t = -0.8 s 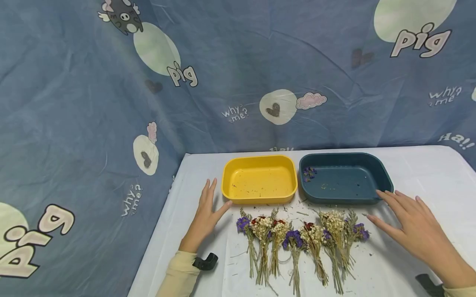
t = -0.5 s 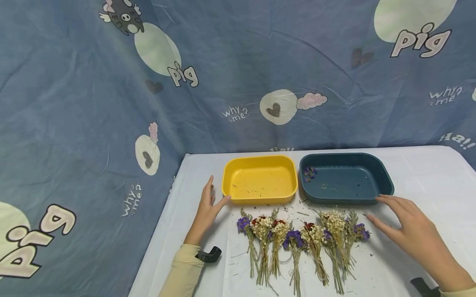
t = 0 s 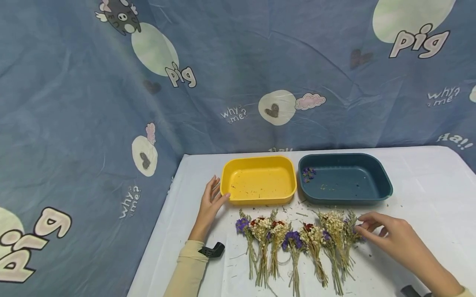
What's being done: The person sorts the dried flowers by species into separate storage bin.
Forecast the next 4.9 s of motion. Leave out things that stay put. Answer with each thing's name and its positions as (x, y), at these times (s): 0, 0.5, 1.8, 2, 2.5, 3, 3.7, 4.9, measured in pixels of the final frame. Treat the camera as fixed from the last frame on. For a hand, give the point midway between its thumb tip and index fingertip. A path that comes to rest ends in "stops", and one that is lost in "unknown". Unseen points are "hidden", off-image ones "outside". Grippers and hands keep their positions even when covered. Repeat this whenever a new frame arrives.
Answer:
cream dried flower bunch: (337, 235) (337, 235) (336, 235) (335, 234) (339, 230) (339, 226) (335, 217) (298, 191)
right hand: (348, 225) (336, 240) (333, 248) (333, 247) (335, 241) (337, 238) (332, 228) (295, 199)

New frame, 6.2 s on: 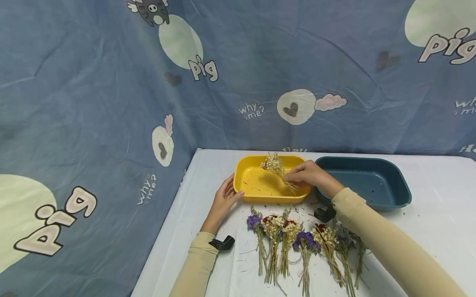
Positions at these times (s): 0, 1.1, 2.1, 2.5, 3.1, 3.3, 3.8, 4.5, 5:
cream dried flower bunch: (279, 172) (265, 181) stops
right hand: (277, 180) (265, 185) (265, 186) (265, 185) (267, 177) (270, 175) (279, 178) (298, 196) (313, 212)

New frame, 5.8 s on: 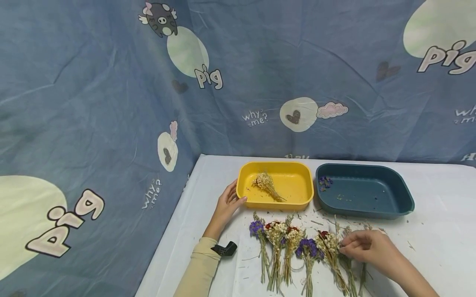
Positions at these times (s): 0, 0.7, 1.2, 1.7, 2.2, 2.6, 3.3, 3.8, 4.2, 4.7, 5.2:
cream and red dried flower bunch: (332, 256) (332, 256) (332, 257) (333, 256) (336, 254) (337, 251) (336, 247) (333, 238) (329, 224) (320, 210) (309, 197)
right hand: (333, 246) (327, 263) (325, 264) (330, 260) (331, 260) (332, 255) (332, 246) (328, 238) (324, 226) (316, 212) (304, 200)

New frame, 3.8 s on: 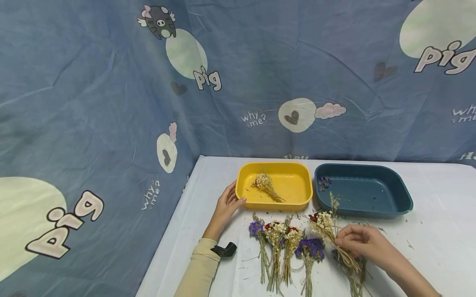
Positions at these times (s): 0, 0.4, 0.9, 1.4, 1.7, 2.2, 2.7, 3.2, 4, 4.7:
cream and red dried flower bunch: (332, 238) (328, 224) (319, 210) (308, 197) (302, 191) (294, 184) (279, 185) (273, 186) (270, 188) (270, 188)
right hand: (327, 238) (323, 225) (315, 212) (303, 200) (296, 194) (288, 187) (276, 187) (271, 187) stops

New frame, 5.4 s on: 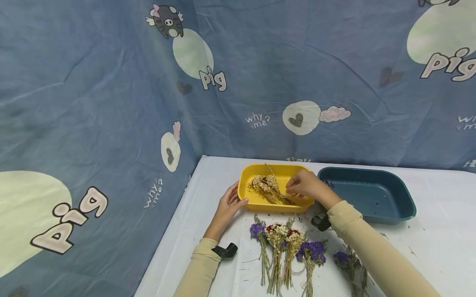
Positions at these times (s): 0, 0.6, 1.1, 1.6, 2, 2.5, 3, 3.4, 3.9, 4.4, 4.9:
cream and red dried flower bunch: (277, 250) (277, 250) (277, 250) (277, 250) (277, 250) (277, 250) (276, 249) (276, 247) (277, 245) (283, 229) (292, 211)
right hand: (278, 190) (285, 197) (286, 223) (277, 251) (270, 264) (269, 265) (269, 261) (270, 257) (273, 251) (279, 234) (287, 216)

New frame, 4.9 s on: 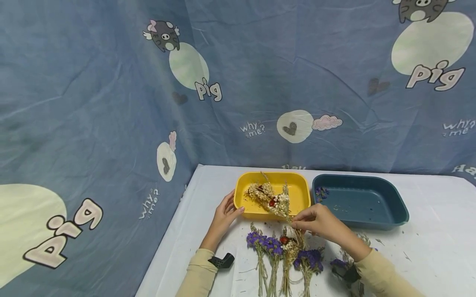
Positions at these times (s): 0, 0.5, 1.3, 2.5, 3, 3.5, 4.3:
cream and red dried flower bunch: (288, 218) (290, 200) (282, 193) (277, 199) stops
right hand: (283, 223) (286, 205) (278, 196) (275, 205) (275, 203) (275, 198) (288, 208)

